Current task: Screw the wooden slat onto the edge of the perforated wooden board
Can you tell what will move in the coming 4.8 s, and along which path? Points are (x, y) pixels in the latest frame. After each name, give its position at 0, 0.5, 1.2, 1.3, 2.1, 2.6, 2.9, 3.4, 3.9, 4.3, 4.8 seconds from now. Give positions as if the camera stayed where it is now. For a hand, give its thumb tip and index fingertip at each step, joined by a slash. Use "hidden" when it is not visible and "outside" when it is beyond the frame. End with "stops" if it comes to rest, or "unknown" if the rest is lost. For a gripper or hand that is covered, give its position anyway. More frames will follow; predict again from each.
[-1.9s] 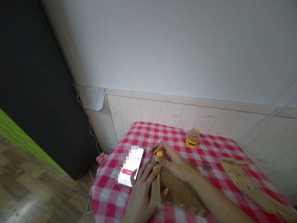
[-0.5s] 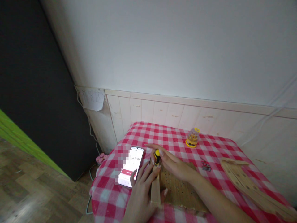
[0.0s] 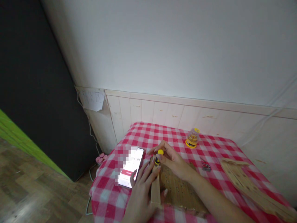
yellow and black screwdriver: (159, 157) (159, 155) (159, 157) (159, 156) (160, 154) (155, 162) (157, 158) (158, 158) (159, 157) (159, 155) (173, 140)
left hand: (157, 187)/(160, 169) (157, 187)/(160, 168) (157, 187)/(160, 169) (156, 187)/(160, 169) (157, 187)/(160, 168) (157, 187)/(160, 168) (157, 187)/(160, 168) (157, 187)/(160, 167) (157, 187)/(161, 167) (157, 188)/(159, 167) (158, 193)/(153, 163)
right hand: (158, 154)/(157, 153) (162, 147)/(151, 152) (165, 147)/(152, 152) (162, 147)/(149, 153) (165, 146)/(152, 150) (155, 161)/(151, 159) (155, 156)/(157, 155) (158, 152)/(149, 156) (152, 152)/(156, 154) (155, 150)/(151, 147) (175, 130)/(170, 129)

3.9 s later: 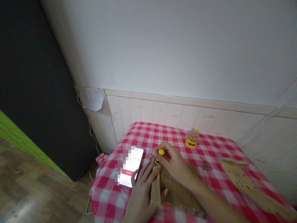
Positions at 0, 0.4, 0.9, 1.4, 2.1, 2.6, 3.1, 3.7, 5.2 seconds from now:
yellow and black screwdriver: (159, 157) (159, 154) (173, 140) (206, 172) (190, 193) (190, 194) (230, 182) (213, 174) (164, 185)
left hand: (157, 187)/(161, 167) (157, 188)/(160, 167) (158, 192)/(154, 162) (161, 193)/(151, 162) (157, 189)/(153, 163) (158, 187)/(155, 169) (159, 187)/(152, 177) (160, 189)/(152, 180) (160, 193)/(156, 179)
right hand: (152, 152)/(156, 154) (155, 150)/(151, 147) (176, 130)/(170, 129) (194, 167)/(189, 165) (185, 184)/(177, 175) (185, 186)/(177, 175) (225, 177)/(216, 169) (219, 173)/(211, 173) (167, 178)/(154, 178)

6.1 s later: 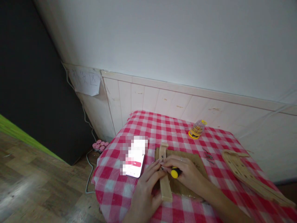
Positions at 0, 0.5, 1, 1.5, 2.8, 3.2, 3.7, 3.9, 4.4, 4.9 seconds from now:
yellow and black screwdriver: (176, 173) (179, 176) (180, 181) (178, 183) (186, 180) (201, 150) (178, 155) (177, 155) stops
left hand: (161, 185)/(168, 172) (162, 183)/(161, 164) (163, 183)/(161, 163) (162, 182)/(162, 167) (161, 183)/(163, 166) (162, 181)/(163, 165) (161, 183)/(164, 168) stops
right hand: (167, 165)/(162, 170) (167, 167)/(162, 171) (169, 167)/(164, 172) (169, 169)/(162, 173) (171, 167)/(162, 165) (187, 149)/(186, 135) (183, 147)/(173, 153) (182, 148)/(172, 154) (182, 143)/(168, 151) (181, 148)/(170, 151)

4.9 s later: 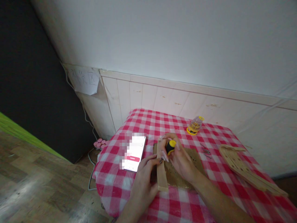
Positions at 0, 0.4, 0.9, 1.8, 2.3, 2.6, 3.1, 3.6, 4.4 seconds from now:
yellow and black screwdriver: (170, 147) (167, 150) (167, 150) (167, 149) (173, 147) (171, 149) (169, 153) (170, 150) (168, 153)
left hand: (159, 176)/(161, 163) (159, 177)/(161, 162) (159, 177)/(162, 163) (160, 177)/(161, 163) (159, 176)/(160, 163) (160, 177)/(162, 163) (161, 177)/(162, 164) (160, 176)/(158, 157) (158, 175)/(160, 157)
right hand: (175, 141)/(165, 144) (168, 148)/(165, 147) (172, 147)/(158, 149) (172, 146)/(162, 144) (174, 147)/(164, 143) (174, 145)/(157, 139) (172, 155)/(162, 150) (176, 143)/(158, 147) (170, 155)/(164, 149)

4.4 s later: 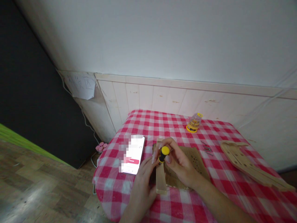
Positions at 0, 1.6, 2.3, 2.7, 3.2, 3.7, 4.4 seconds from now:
yellow and black screwdriver: (163, 154) (165, 148) (164, 150) (164, 148) (165, 152) (164, 151) (169, 150)
left hand: (158, 176)/(159, 158) (160, 171)/(159, 158) (160, 171)/(159, 159) (163, 173)/(160, 160) (161, 188)/(158, 160) stops
right hand: (166, 156)/(160, 150) (168, 143)/(156, 139) (166, 151)/(154, 144) (169, 145)/(153, 138) (170, 146)/(158, 146) (168, 148)/(155, 141) (176, 143)/(157, 143)

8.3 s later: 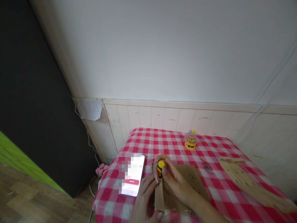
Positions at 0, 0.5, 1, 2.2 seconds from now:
right hand: (162, 167)/(154, 166) (162, 166)/(154, 168) (167, 160)/(152, 162) (164, 167)/(158, 165)

